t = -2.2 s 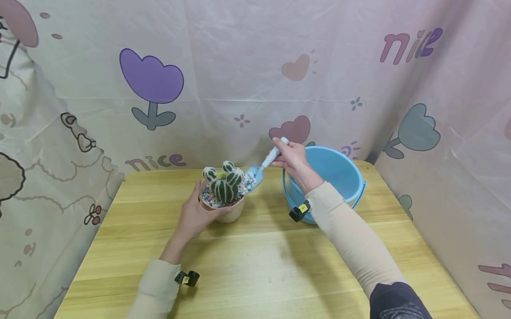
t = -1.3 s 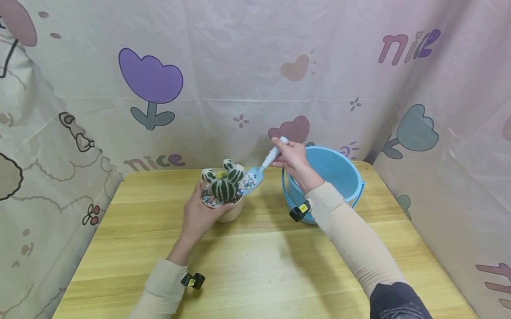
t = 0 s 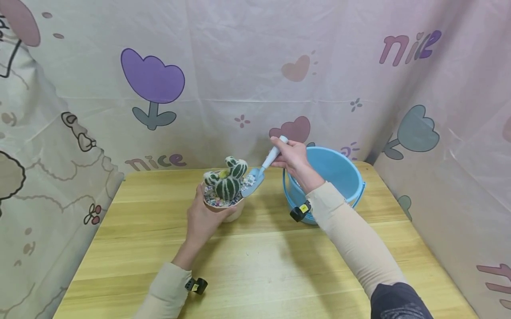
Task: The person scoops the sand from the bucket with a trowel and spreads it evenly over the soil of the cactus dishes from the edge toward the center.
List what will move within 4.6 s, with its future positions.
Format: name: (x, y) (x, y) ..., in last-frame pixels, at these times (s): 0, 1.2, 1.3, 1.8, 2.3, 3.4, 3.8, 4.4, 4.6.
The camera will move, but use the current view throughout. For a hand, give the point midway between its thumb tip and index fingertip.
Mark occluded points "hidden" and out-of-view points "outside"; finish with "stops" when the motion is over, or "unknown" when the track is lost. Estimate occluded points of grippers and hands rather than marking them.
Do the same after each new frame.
right hand: (267, 141) (266, 139) (266, 139) (264, 139) (264, 139) (261, 138) (259, 136) (254, 134) (253, 134)

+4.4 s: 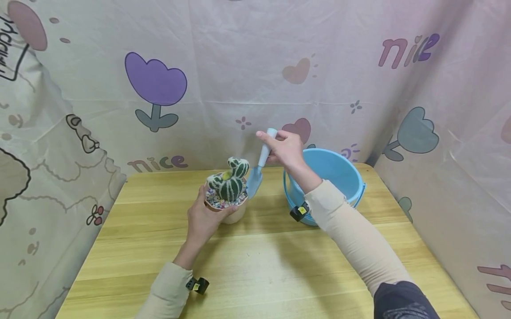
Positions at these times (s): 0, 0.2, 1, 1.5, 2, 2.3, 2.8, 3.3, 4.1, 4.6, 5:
light blue trowel: (260, 166) (259, 165) (289, 151) (315, 145) (328, 154) (325, 164) (319, 166) (318, 167) (317, 174) (318, 178) (318, 179)
left hand: (216, 196) (215, 196) (197, 181) (227, 185) (261, 188) (274, 187) (284, 184) (290, 182) stops
right hand: (255, 135) (254, 136) (299, 118) (326, 113) (328, 130) (326, 142) (320, 148) (318, 149) (317, 154) stops

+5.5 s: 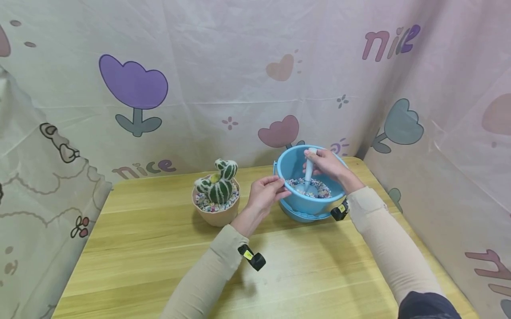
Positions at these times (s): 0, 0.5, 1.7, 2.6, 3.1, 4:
light blue trowel: (307, 177) (310, 176) (312, 176) (319, 168) (318, 165) (307, 159)
right hand: (302, 156) (304, 155) (311, 151) (326, 143) (330, 140) (324, 133)

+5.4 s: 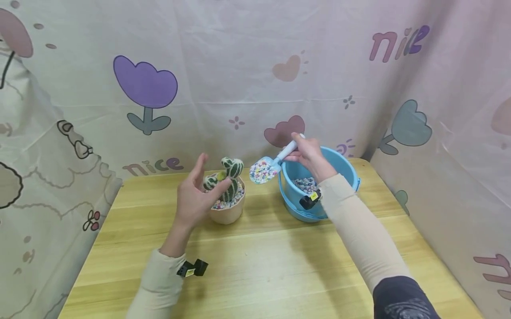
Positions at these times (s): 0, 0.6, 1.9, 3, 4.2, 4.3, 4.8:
light blue trowel: (275, 161) (268, 163) (263, 165) stops
left hand: (210, 167) (201, 180) (205, 195) (208, 198) stops
right hand: (291, 136) (284, 137) (276, 138) (271, 139) stops

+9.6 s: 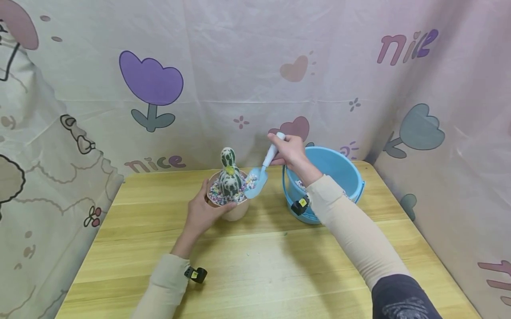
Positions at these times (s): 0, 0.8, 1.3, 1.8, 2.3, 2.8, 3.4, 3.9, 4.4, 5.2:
light blue trowel: (263, 168) (262, 169) (261, 169) (261, 170) (261, 170) (261, 168) (263, 168) (263, 167) (267, 164) (287, 153)
right hand: (265, 139) (263, 140) (263, 141) (262, 141) (261, 140) (260, 137) (264, 139) (264, 138) (268, 135) (294, 124)

